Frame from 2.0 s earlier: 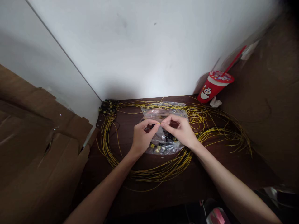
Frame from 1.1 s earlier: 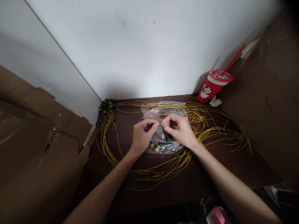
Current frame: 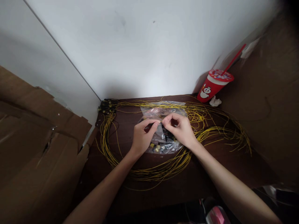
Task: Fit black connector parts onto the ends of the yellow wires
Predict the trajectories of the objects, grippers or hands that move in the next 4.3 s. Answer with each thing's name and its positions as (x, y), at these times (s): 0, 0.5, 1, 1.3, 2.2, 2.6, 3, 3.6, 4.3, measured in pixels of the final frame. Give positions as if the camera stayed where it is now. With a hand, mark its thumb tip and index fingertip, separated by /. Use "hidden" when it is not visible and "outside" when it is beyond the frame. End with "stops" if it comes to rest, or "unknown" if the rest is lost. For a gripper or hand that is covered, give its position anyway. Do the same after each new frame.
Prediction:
right hand: (164, 122)/(164, 125) (164, 122)/(164, 125) (164, 124)/(164, 125) (163, 124)/(164, 126) (164, 123)/(165, 127) (163, 122)/(159, 122) (164, 122)/(161, 119) stops

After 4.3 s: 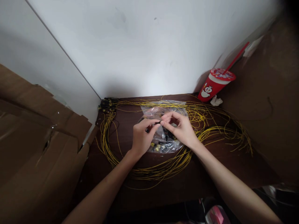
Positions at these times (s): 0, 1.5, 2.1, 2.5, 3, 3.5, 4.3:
single yellow wire: (159, 123) (154, 125) (155, 124) (156, 122) (156, 123) (151, 122) (155, 123)
left hand: (160, 125)/(160, 122) (154, 124)/(154, 131) (155, 124)/(156, 124) (153, 123)/(155, 121) (154, 124)/(157, 125) (126, 103)/(130, 112) (155, 124)/(154, 128)
right hand: (161, 122)/(162, 120) (159, 128)/(160, 128) (159, 127)/(158, 123) (159, 125)/(161, 129) (158, 127)/(158, 126) (164, 124)/(163, 123) (161, 126)/(160, 125)

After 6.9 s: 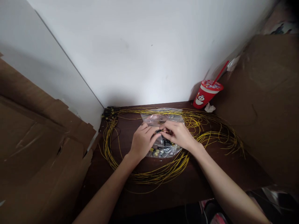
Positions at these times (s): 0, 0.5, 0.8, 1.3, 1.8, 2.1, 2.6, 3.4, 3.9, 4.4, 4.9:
single yellow wire: (157, 131) (164, 118) (167, 124) (166, 122) (167, 119) (167, 118) (163, 119) (162, 122) (155, 128) (158, 125) (158, 120)
small black connector sleeve: (159, 131) (154, 126) (155, 127) (157, 125) (163, 122) (165, 120) (161, 121) (156, 123) (157, 128) (164, 122) (173, 115)
left hand: (160, 134)/(160, 129) (154, 129)/(154, 130) (154, 129)/(156, 129) (152, 128)/(153, 130) (148, 128)/(147, 130) (146, 127)/(145, 129) (137, 123)/(137, 126) (151, 129)/(154, 120) (153, 129)/(155, 129) (150, 127)/(153, 129) (144, 124)/(145, 124)
right hand: (162, 132)/(160, 131) (187, 108)/(186, 123) (183, 108)/(176, 118) (180, 110)/(177, 113) (187, 106)/(184, 110) (190, 105)/(187, 109) (193, 104)/(190, 108) (175, 119)/(171, 120) (160, 132)/(159, 125) (163, 125)/(165, 124) (172, 118)/(172, 114)

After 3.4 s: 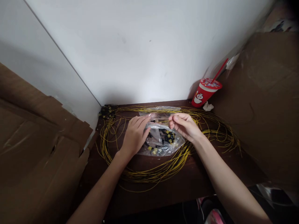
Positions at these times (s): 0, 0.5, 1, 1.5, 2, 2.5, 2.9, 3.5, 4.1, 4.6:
single yellow wire: (160, 121) (153, 126) (156, 123) (156, 119) (155, 126) (155, 128) (155, 132) (154, 133) (153, 133) (150, 134)
small black connector sleeve: (154, 121) (155, 126) (162, 120) (171, 114) (156, 125) (154, 127) (155, 125) (155, 127) hidden hidden
left hand: (150, 128)/(152, 118) (151, 128)/(153, 127) (148, 126)/(151, 127) (142, 123)/(143, 123) (154, 127)/(159, 123) (155, 129)/(154, 127) (155, 128)/(155, 125) (156, 130)/(157, 128) (155, 130)/(155, 129) (152, 127)/(152, 128)
right hand: (173, 118)/(169, 119) (158, 131)/(157, 124) (161, 124)/(163, 122) (170, 116)/(170, 113) (157, 129)/(159, 126) (156, 127)/(155, 127) (157, 125)/(157, 127) (157, 127)/(158, 130) (157, 126)/(157, 128) (163, 133)/(162, 133)

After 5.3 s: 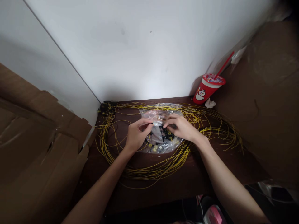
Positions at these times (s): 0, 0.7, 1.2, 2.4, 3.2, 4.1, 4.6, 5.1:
single yellow wire: (150, 133) (150, 132) (149, 131) (154, 132) (155, 133) (156, 135) stops
left hand: (153, 125)/(154, 124) (150, 125)/(153, 123) (150, 124)/(152, 123) (154, 125)/(154, 122) (155, 127)/(156, 127) (154, 128)/(157, 128) (156, 129)/(159, 128) (156, 128)/(157, 127)
right hand: (169, 127)/(163, 129) (166, 125)/(163, 128) (159, 129)/(153, 130) (156, 125)/(157, 122) (157, 126)/(156, 128) (156, 127)/(155, 127) (155, 128)/(157, 127) (156, 126)/(158, 129)

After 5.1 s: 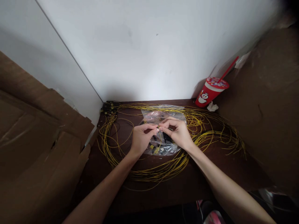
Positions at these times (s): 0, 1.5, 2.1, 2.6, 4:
single yellow wire: (160, 137) (162, 132) (161, 135) (153, 135) (152, 136)
yellow and black connector part: (158, 128) (156, 126) (153, 123) (151, 120) (153, 123)
left hand: (159, 129)/(159, 128) (159, 129)/(159, 127) (155, 126)/(154, 125) (151, 122)/(153, 117) (153, 124)/(154, 120)
right hand: (159, 127)/(160, 130) (168, 116)/(166, 117) (161, 128)/(158, 129) (156, 135)/(153, 138) (151, 145)/(152, 145)

